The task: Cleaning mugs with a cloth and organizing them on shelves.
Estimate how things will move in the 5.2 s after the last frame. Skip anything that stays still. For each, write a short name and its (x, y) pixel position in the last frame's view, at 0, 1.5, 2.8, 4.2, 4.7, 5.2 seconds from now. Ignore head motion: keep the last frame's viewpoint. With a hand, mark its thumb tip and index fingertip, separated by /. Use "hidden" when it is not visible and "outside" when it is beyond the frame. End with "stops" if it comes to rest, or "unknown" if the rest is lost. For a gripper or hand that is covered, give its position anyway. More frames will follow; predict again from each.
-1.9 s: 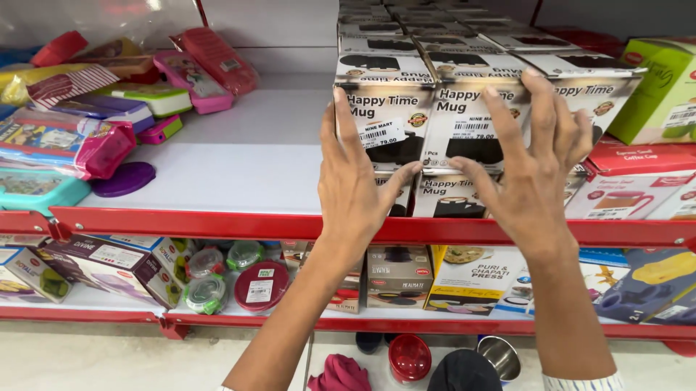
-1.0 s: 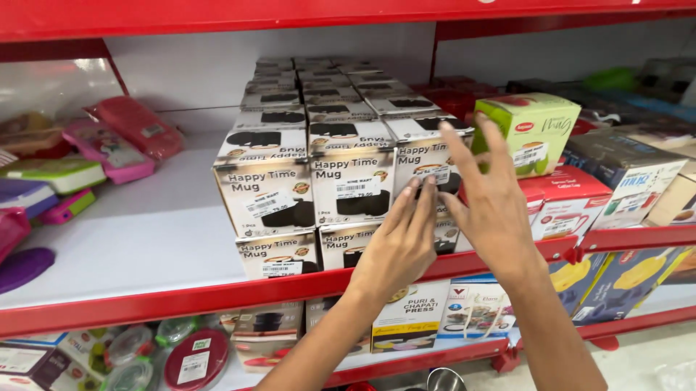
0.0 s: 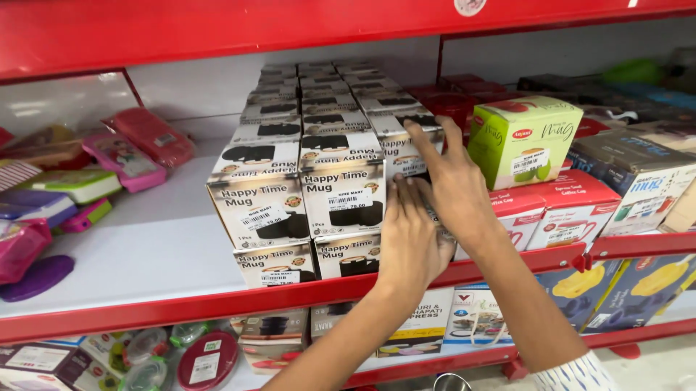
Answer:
left hand: (445, 232)/(414, 182) outside outside outside outside outside
right hand: (416, 181)/(410, 122) outside outside outside outside outside

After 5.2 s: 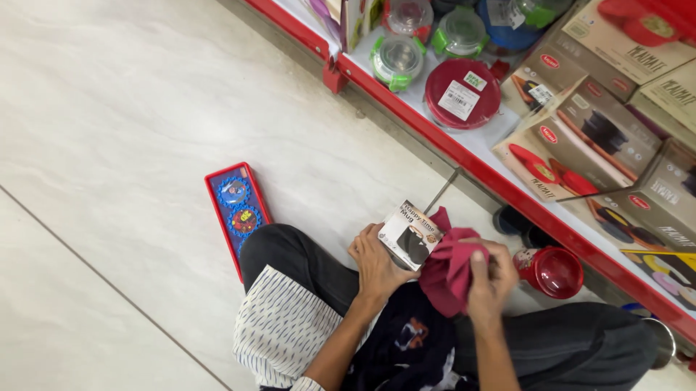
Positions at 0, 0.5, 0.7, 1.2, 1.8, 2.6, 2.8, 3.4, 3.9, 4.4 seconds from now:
white Happy Time Mug box: (410, 236) (400, 235) (408, 221) (402, 234) (401, 232) (405, 230) (410, 229) (388, 229) (410, 240) (425, 254)
dark pink cloth: (451, 267) (439, 258) (453, 255) (444, 267) (468, 260) (477, 263) (458, 259) (473, 263) (458, 269) (471, 271)
left hand: (418, 270)/(380, 222) (419, 271)/(380, 224) (405, 255)/(377, 225) (417, 261)/(381, 224) (417, 263)/(382, 220) (423, 259)/(385, 218) (425, 259)/(384, 221) (393, 238)/(365, 222) (384, 245)/(388, 222) (420, 288)/(391, 229)
right hand: (474, 251)/(472, 246) (417, 211)/(421, 205) (394, 243)/(394, 233) (421, 220)/(420, 213) (418, 220)/(417, 213) (432, 225)/(433, 214) (456, 208)/(460, 204) (412, 255)/(416, 245) (482, 246)/(484, 234) (484, 251)/(485, 243)

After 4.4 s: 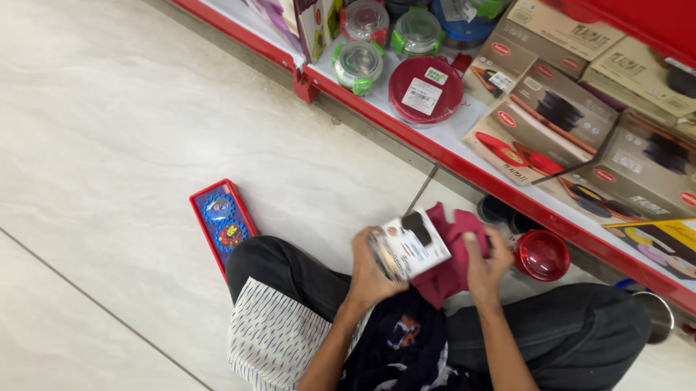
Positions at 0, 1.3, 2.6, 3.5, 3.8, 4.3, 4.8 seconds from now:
white Happy Time Mug box: (409, 245) (395, 222) (392, 242) (399, 241) (399, 232) stops
dark pink cloth: (454, 255) (444, 244) (453, 250) (442, 264) (450, 249) (452, 247) (451, 243)
left hand: (409, 279)/(374, 226) (392, 258)/(367, 226) (407, 270)/(374, 224) (418, 274)/(374, 229) (406, 265)/(369, 224) (403, 260)/(376, 227) (411, 271)/(379, 225)
right hand: (463, 235)/(465, 227) (379, 252)/(382, 248) (396, 237)/(393, 232) (422, 212)/(426, 212) (384, 255)/(389, 251) (383, 251)/(390, 251) (386, 249)/(395, 246)

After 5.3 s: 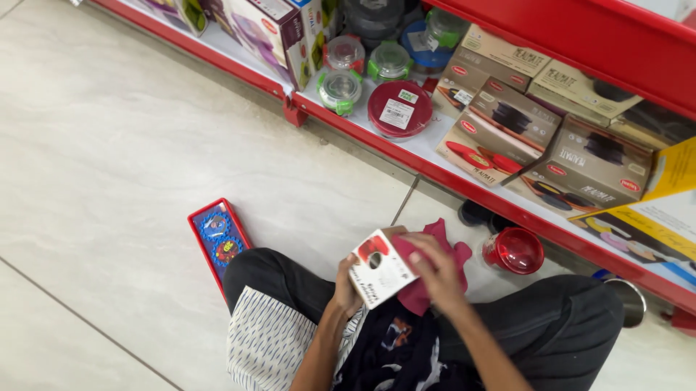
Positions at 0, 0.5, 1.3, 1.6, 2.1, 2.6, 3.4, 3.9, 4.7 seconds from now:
white Happy Time Mug box: (382, 267) (360, 277) (381, 256) (359, 246) (384, 265) outside hidden outside hidden
dark pink cloth: (433, 263) (428, 259) (420, 257) (429, 263) stops
left hand: (348, 254)/(377, 251) (337, 252)/(369, 241) (351, 251)/(389, 254) (332, 250)/(374, 243) (350, 251)/(378, 260) outside unknown
right hand: (416, 253)/(407, 237) (381, 268)/(374, 236) (392, 239)/(385, 219) (390, 261)/(387, 239) (410, 285)/(417, 237) outside unknown

